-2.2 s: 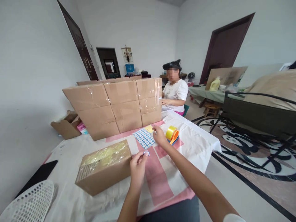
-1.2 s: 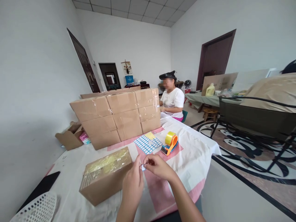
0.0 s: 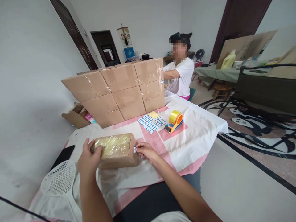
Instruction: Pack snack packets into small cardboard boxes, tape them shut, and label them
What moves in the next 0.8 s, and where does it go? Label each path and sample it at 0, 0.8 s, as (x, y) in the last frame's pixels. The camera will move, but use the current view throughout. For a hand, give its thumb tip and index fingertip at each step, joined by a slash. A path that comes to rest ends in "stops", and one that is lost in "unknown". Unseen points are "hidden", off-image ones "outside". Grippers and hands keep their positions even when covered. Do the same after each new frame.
small blue-edged white label: (135, 149) (134, 157)
left hand: (100, 144)/(88, 137) (95, 147)/(95, 141)
right hand: (133, 150)/(136, 149) (132, 160)/(131, 142)

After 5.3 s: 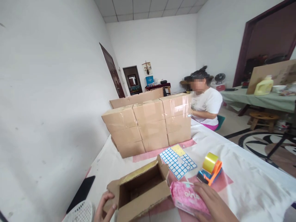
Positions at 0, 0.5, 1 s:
pink snack packet: (189, 197) (192, 205) outside
right hand: (198, 207)/(192, 192) (191, 209)/(176, 187) outside/(178, 195)

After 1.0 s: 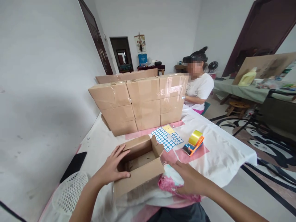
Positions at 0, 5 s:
small cardboard box: (139, 165) (138, 159)
pink snack packet: (175, 183) (146, 153)
right hand: (182, 192)/(168, 161) (159, 153)/(152, 150)

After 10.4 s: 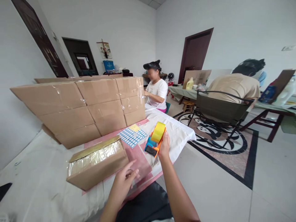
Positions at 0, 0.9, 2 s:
orange and blue tape dispenser with yellow tape: (156, 139) (151, 139) (149, 148)
left hand: (139, 169)/(137, 163) (148, 161)/(143, 152) (143, 162)/(145, 170)
right hand: (165, 131)/(158, 129) (153, 133)/(153, 128) (153, 136)/(151, 137)

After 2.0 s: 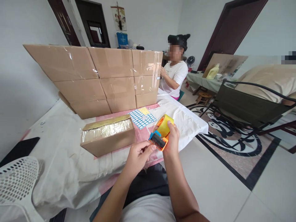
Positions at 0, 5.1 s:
orange and blue tape dispenser with yellow tape: (161, 133) (159, 116)
left hand: (155, 145)/(155, 153) (92, 134)/(87, 130)
right hand: (168, 121)/(165, 122) (122, 121)/(125, 125)

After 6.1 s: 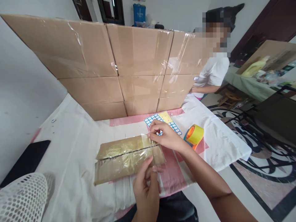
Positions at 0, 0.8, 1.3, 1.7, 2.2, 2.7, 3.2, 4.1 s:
small blue-edged white label: hidden hidden hidden hidden hidden (169, 131) (177, 139) (173, 143)
strip of clear tape: (151, 152) (155, 148) (156, 146) stops
left hand: (154, 166)/(150, 157) (156, 166)/(153, 159) (154, 169)/(156, 161) (151, 171)/(154, 161) (151, 172)/(154, 163) (155, 166)/(154, 158) (176, 146)/(173, 143) (173, 144)/(172, 142)
right hand: (148, 135)/(155, 140) (148, 136)/(154, 134) (148, 135)/(150, 135) (164, 120)/(165, 121) (166, 128)/(163, 128) (167, 131)/(167, 127) (180, 138)/(178, 137) (177, 141)/(176, 138)

